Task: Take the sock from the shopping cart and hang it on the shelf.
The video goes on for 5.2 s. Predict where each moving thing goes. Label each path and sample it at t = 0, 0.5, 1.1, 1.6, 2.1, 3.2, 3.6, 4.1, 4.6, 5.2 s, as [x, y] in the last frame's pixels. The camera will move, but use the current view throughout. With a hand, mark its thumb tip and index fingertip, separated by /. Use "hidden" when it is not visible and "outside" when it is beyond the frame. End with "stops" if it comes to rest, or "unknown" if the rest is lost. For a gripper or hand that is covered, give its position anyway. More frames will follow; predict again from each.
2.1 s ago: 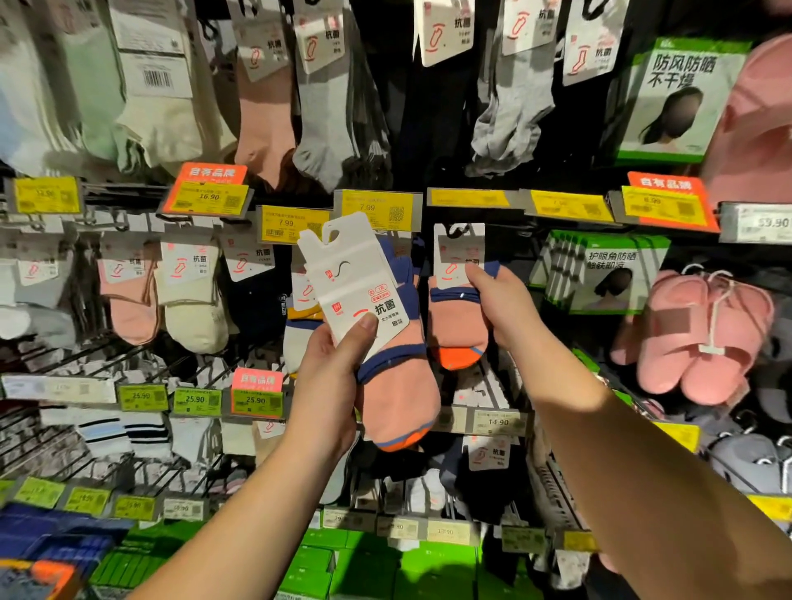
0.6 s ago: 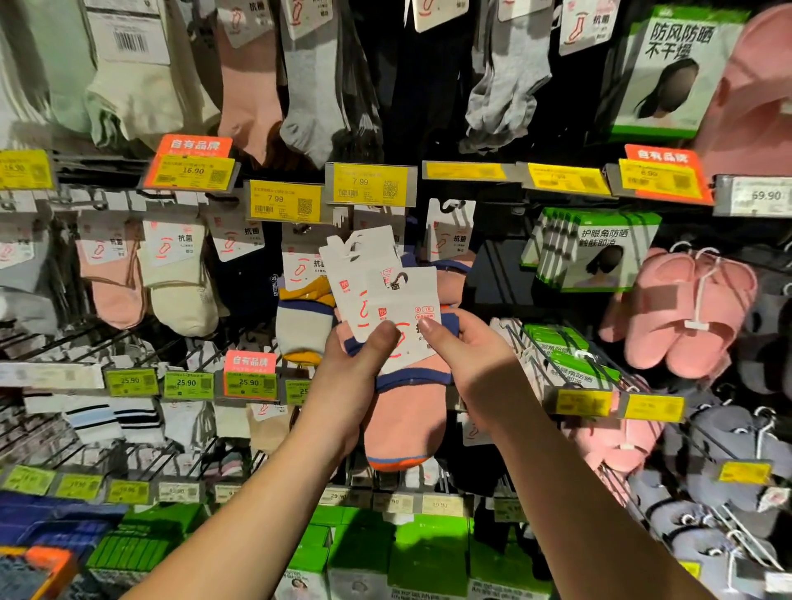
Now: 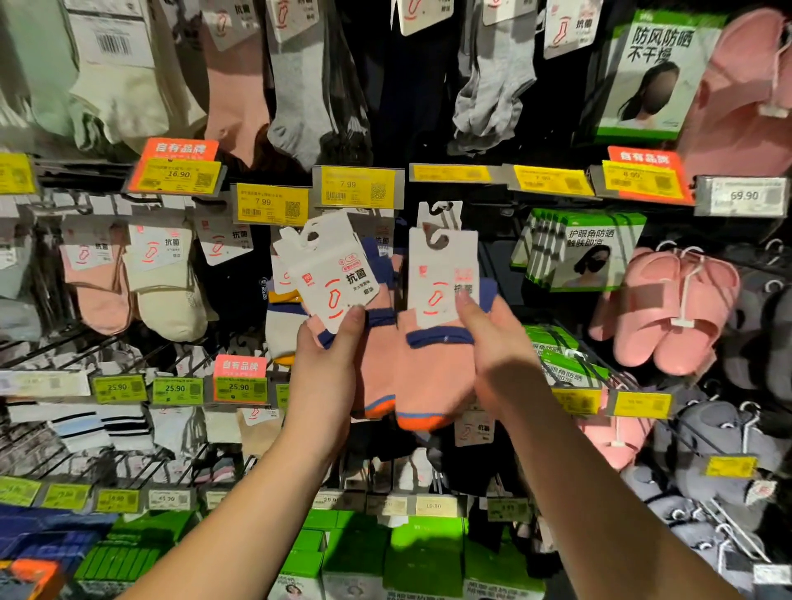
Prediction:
pink socks with navy cuff: [438, 340] [448, 282] [437, 276] [438, 272] [440, 270] hidden hidden hidden hidden hidden
pink socks with navy cuff: hidden hidden hidden hidden hidden [433, 332] [448, 294] [439, 281] [435, 276] [443, 263]
bunch of pink socks with navy cuffs: [353, 319] [359, 311] [360, 313] [360, 318] [377, 336] [359, 321] [357, 311] [364, 311] [365, 311] [382, 334]
left hand: [354, 308]/[349, 299] [351, 298]/[349, 291] [358, 296]/[355, 289] [359, 299]/[354, 293] [387, 321]/[375, 312] [341, 311]/[344, 308] [346, 299]/[345, 300] [347, 296]/[349, 301] [349, 295]/[350, 298] [369, 322]/[375, 318]
right hand: [456, 293]/[449, 284] [456, 234]/[450, 233] [450, 244]/[462, 259] [452, 252]/[477, 271] [441, 305]/[430, 315] [458, 300]/[451, 285] [472, 258]/[467, 256] [460, 254]/[467, 278] [453, 251]/[472, 273] [429, 306]/[424, 319]

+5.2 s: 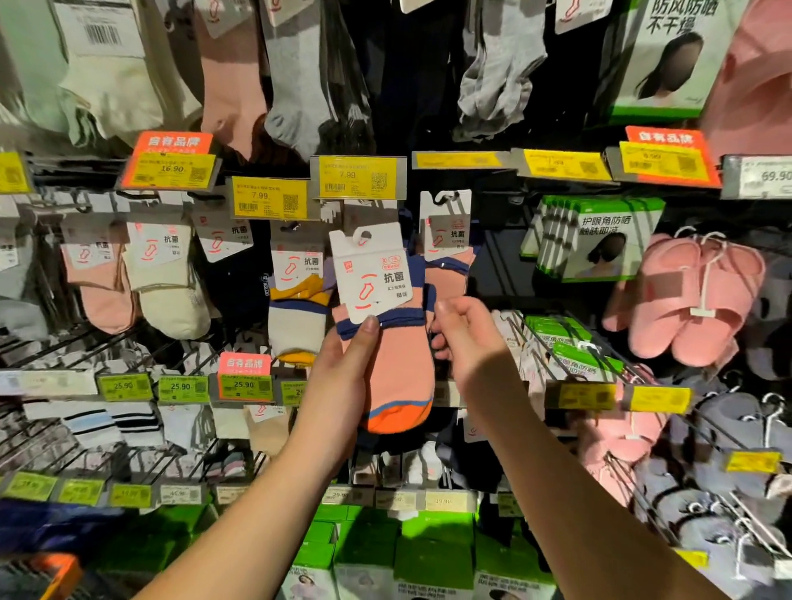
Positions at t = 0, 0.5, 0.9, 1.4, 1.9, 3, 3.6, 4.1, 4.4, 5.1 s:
pink socks with navy cuff: hidden [399, 340] [441, 317] [457, 279] [444, 273] [452, 236] hidden hidden hidden hidden
bunch of pink socks with navy cuffs: [386, 332] [359, 319] [364, 334] [371, 318] [374, 316] [422, 324] [453, 278] [454, 276] [449, 268] [436, 276]
left hand: [372, 319]/[378, 315] [386, 327]/[379, 312] [350, 313]/[356, 299] [353, 303]/[359, 286] [355, 300]/[361, 283] [407, 310]/[414, 294] [435, 262]/[435, 276] [446, 265]/[434, 268] [444, 276]/[428, 265] [489, 437]/[496, 424]
right hand: [434, 302]/[429, 315] [410, 319]/[404, 315] [464, 292]/[455, 286] [479, 248]/[475, 249] [460, 246]/[467, 259] [443, 305]/[428, 299] [471, 255]/[463, 254] [461, 247]/[463, 267] [457, 250]/[470, 264] [540, 454]/[541, 458]

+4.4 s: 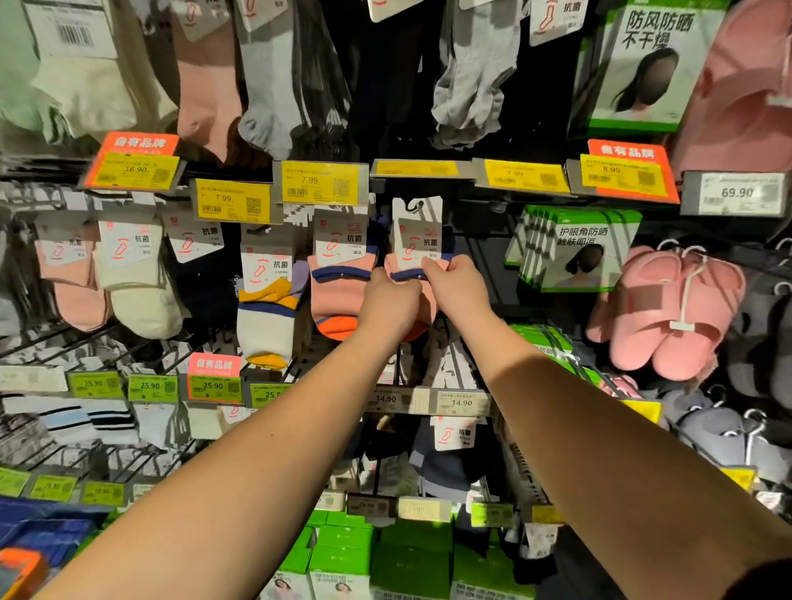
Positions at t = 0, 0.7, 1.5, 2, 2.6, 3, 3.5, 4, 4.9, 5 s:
left hand: [412, 283]/[399, 271] [445, 446]/[455, 433] outside outside outside outside outside outside outside outside
right hand: [428, 257]/[442, 271] [497, 465]/[500, 469] outside outside outside outside outside outside outside outside

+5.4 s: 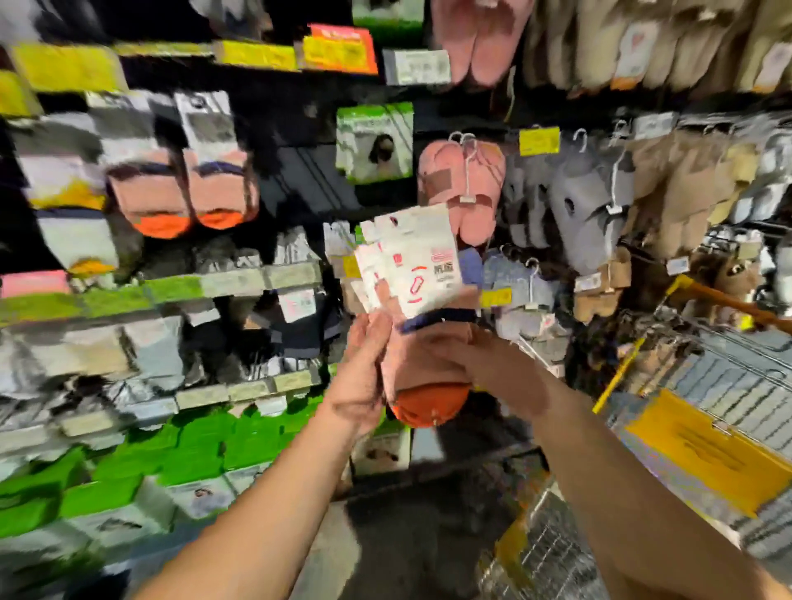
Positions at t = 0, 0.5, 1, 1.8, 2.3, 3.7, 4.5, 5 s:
bunch of pink socks with orange toes: [421, 322] [143, 300] [96, 269] [67, 249] [54, 225] [63, 219] [90, 239] [72, 245]
pink socks with orange toe: hidden hidden hidden [163, 216] [209, 175] [219, 172] [124, 140] [124, 140]
pink socks with orange toe: hidden hidden hidden hidden hidden hidden [36, 205] [67, 220]
left hand: [390, 307]/[388, 309] [50, 300]/[124, 295] [50, 253]/[66, 258] [22, 228]/[22, 225] outside/[7, 202] outside/[19, 198] [54, 210]/[47, 208] [47, 206]/[50, 213]
right hand: [431, 353]/[419, 345] [111, 327]/[133, 283] [35, 241]/[63, 225] [157, 185]/[158, 180] [210, 154]/[210, 145] [217, 152]/[265, 173] [72, 200]/[70, 197] [108, 191]/[97, 188]

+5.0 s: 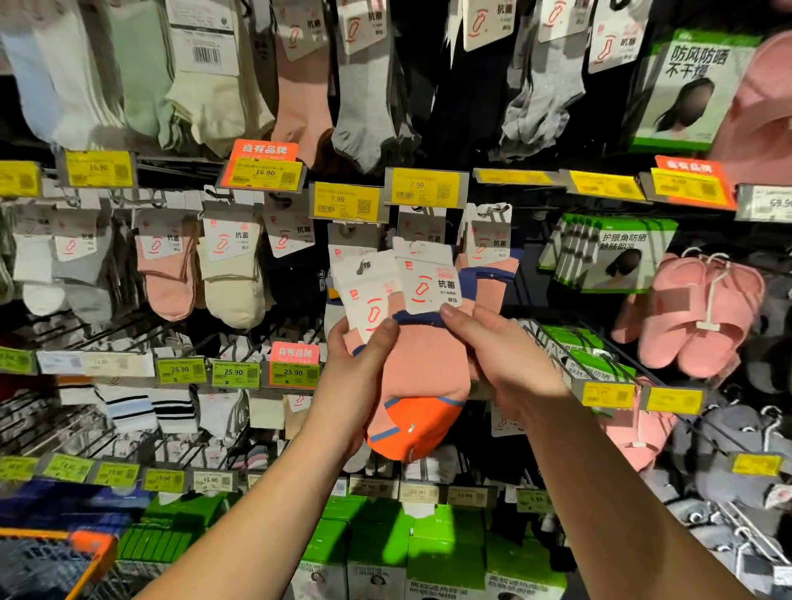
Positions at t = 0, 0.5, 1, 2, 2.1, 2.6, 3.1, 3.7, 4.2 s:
bunch of pink socks with orange toes: [381, 346] [382, 344] [382, 337] [380, 335] [377, 336] [374, 350] [365, 353] [341, 334] [352, 326]
pink socks with orange toe: [427, 340] [503, 283] [505, 276] [483, 274] [481, 275] [490, 273] stops
pink socks with orange toe: hidden hidden hidden hidden hidden hidden [387, 366] [456, 313] [429, 280]
left hand: [404, 320]/[371, 313] [372, 312]/[357, 307] [365, 311]/[356, 300] [363, 309]/[352, 298] [363, 310]/[350, 301] [367, 319]/[350, 312] [388, 336]/[344, 311] [318, 310]/[323, 305] [325, 299]/[331, 293]
right hand: [443, 306]/[428, 300] [518, 263]/[512, 256] [518, 254]/[511, 250] [495, 251]/[516, 269] [497, 251]/[522, 270] [436, 288]/[425, 306] [403, 331]/[394, 314] [475, 282]/[468, 267] [440, 238]/[436, 241]

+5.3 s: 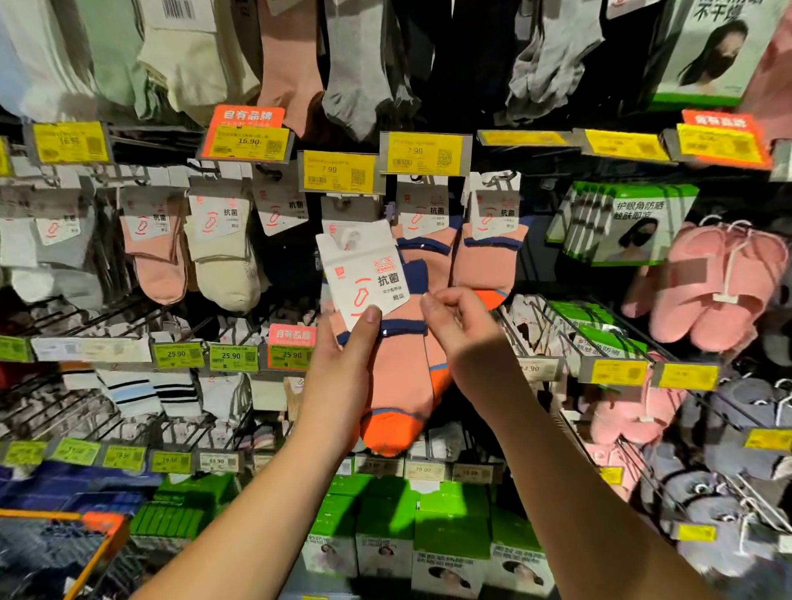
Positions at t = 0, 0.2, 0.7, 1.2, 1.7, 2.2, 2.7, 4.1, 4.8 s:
bunch of pink socks with orange toes: [386, 336] [394, 341] [377, 304] [396, 310] [388, 306] [405, 305] [405, 312] [425, 312] [423, 312]
pink socks with orange toe: hidden [403, 347] [433, 336] [511, 258] [508, 266] [479, 251] [491, 255] hidden hidden
left hand: [382, 306]/[369, 297] [397, 319]/[377, 297] [383, 301]/[377, 284] [375, 292]/[366, 266] [373, 287]/[362, 262] [388, 282]/[376, 257] [387, 294]/[380, 267] [406, 281]/[399, 269] [405, 281]/[398, 267]
right hand: [420, 299]/[422, 315] [409, 325]/[419, 310] [449, 308]/[446, 283] [532, 216]/[524, 223] [528, 228]/[523, 236] [500, 224]/[520, 243] [512, 244]/[504, 256] [511, 223]/[508, 218] [502, 227]/[528, 252]

